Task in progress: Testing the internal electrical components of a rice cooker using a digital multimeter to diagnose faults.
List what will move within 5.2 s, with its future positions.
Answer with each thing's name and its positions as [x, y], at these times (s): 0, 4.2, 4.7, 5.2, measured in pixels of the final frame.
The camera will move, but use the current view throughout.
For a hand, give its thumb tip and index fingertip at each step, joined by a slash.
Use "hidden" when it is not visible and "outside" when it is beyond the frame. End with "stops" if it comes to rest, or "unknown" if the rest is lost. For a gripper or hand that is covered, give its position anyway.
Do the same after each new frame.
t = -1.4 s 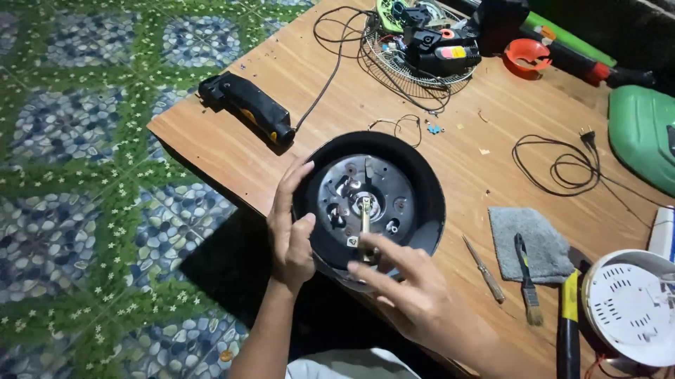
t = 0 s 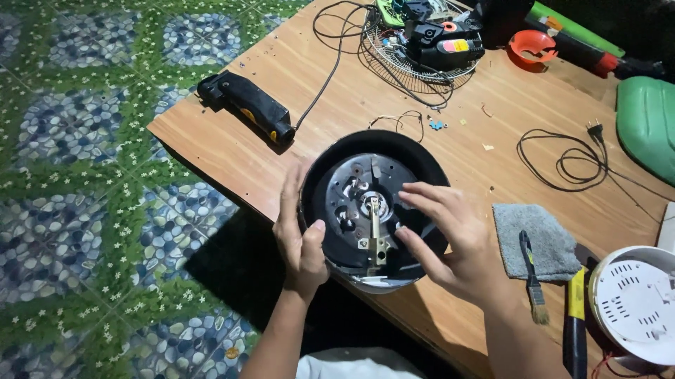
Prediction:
open rice cooker body with black interior: [374, 208] hidden [387, 217] [404, 215]
white vented plastic base cover: [640, 305] outside [576, 235] [585, 240]
right hand: [401, 230]/[402, 198] outside [567, 292]/[578, 269] [450, 252]/[438, 226]

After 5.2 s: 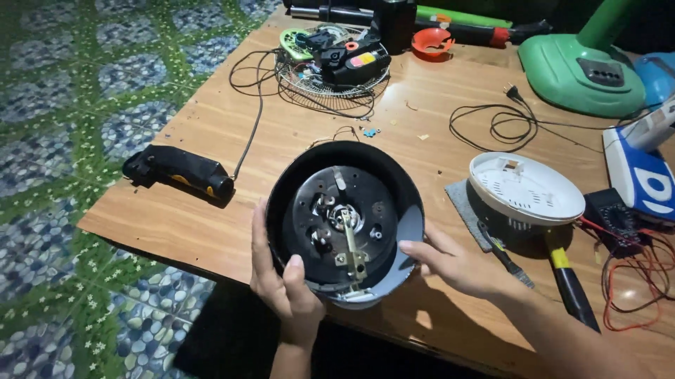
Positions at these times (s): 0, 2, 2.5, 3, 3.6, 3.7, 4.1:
open rice cooker body with black interior: [345, 221] [308, 162] stops
black digital multimeter: [614, 221] outside [534, 209] [395, 237] [388, 235] stops
red test probe with lead: hidden [671, 201] [513, 238] [394, 262] [385, 260] stops
right hand: [405, 242]/[392, 222] outside [537, 251]/[545, 189] [403, 265]/[400, 223] [399, 239]/[397, 236] [392, 238]/[391, 231] [386, 236]/[395, 237]

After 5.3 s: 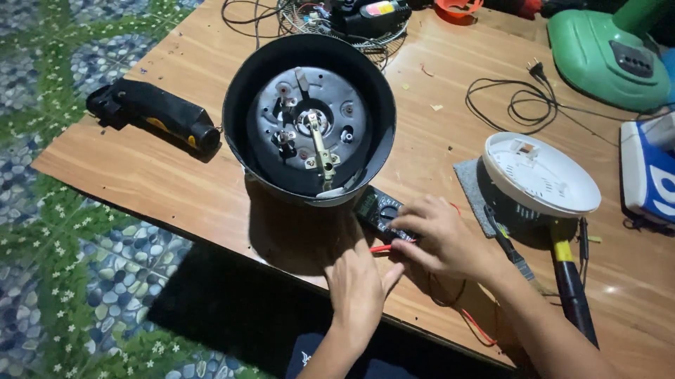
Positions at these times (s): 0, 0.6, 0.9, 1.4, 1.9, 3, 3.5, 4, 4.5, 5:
red test probe with lead: [380, 248] [395, 287] [359, 311] [371, 348] [353, 355] [361, 373] [320, 325] [451, 326] [233, 238] [202, 172]
black test probe with lead: [583, 239] [583, 239] hidden hidden hidden [599, 250] outside [631, 185] [348, 112] [337, 99]
left hand: [399, 263]/[359, 234] [391, 281]/[379, 293] [367, 309]/[354, 325] [376, 342]/[355, 363] [365, 343]/[345, 373] [359, 345]/outside [329, 314]/[340, 336] [451, 305]/[425, 327] [218, 212]/[259, 223] [206, 138]/[245, 163]
right hand: [393, 244]/[390, 228] [421, 291]/[413, 280] [469, 275]/[467, 260] [459, 278]/[456, 273] [479, 316]/[473, 305] [600, 268]/[614, 272] [657, 249]/[674, 227] [587, 245]/[626, 225] [398, 136]/[382, 117] [338, 96]/[326, 97]

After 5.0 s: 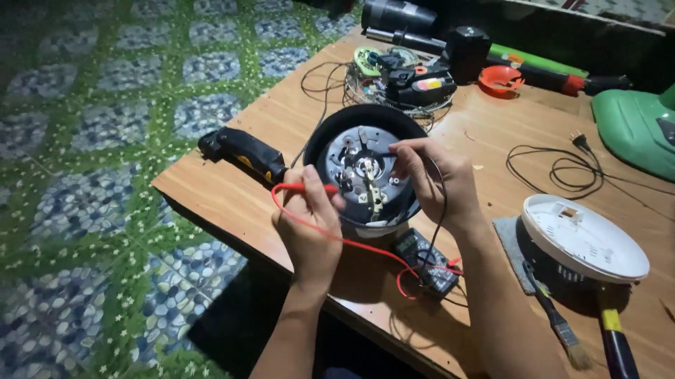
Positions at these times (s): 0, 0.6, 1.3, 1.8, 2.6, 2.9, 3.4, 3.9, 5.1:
red test probe with lead: [314, 187] [315, 164] [335, 155] [332, 149] [318, 137] [322, 136] [321, 134] [323, 137] [330, 135]
black test probe with lead: [394, 154] [393, 149] [396, 149] [411, 146] [413, 145] [414, 147] stops
left hand: [311, 169]/[330, 190] [316, 135]/[326, 163] [347, 126]/[350, 157] [351, 123]/[348, 154] [341, 115]/[336, 143] [346, 114]/[340, 142] [338, 113]/[331, 138] [339, 117]/[331, 142] [344, 118]/[337, 141]
right hand: [399, 151]/[389, 151] [396, 149]/[391, 148] [403, 152]/[398, 148] [421, 137]/[418, 138] [425, 137]/[420, 138] [428, 136]/[422, 139] [427, 138]/[421, 140] [430, 138]/[424, 145] [428, 139]/[423, 139]

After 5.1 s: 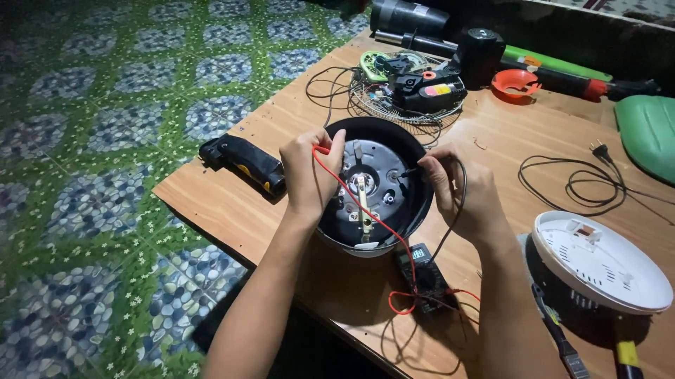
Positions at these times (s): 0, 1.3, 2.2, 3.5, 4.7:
red test probe with lead: [325, 151] [328, 149] [325, 147] [311, 194] [328, 198]
black test probe with lead: [415, 171] [415, 172] [414, 170] [417, 172] [398, 176]
left hand: [340, 132]/[333, 156] [344, 129]/[337, 154] [344, 130]/[337, 153] [333, 167]/[331, 197] [352, 169]/[349, 200]
right hand: [429, 158]/[423, 157] [431, 156]/[427, 156] [431, 159]/[426, 159] [431, 157]/[428, 156] [409, 165]/[404, 166]

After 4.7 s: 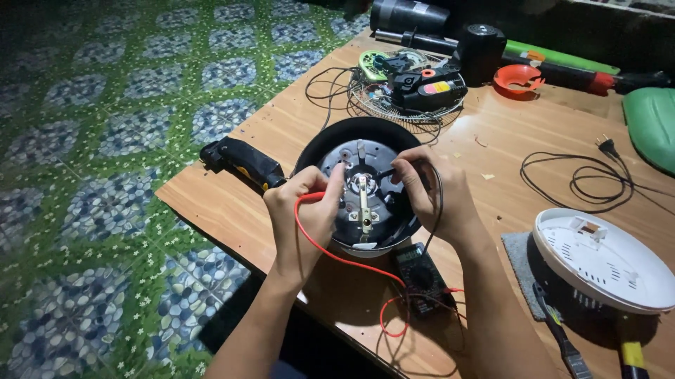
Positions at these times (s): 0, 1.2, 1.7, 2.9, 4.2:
red test probe with lead: [316, 196] [337, 201] [332, 208] [339, 216] [338, 217]
left hand: [340, 166]/[337, 197] [359, 174]/[354, 206] [364, 181]/[356, 213] [366, 188]/[357, 221] [365, 188]/[359, 222]

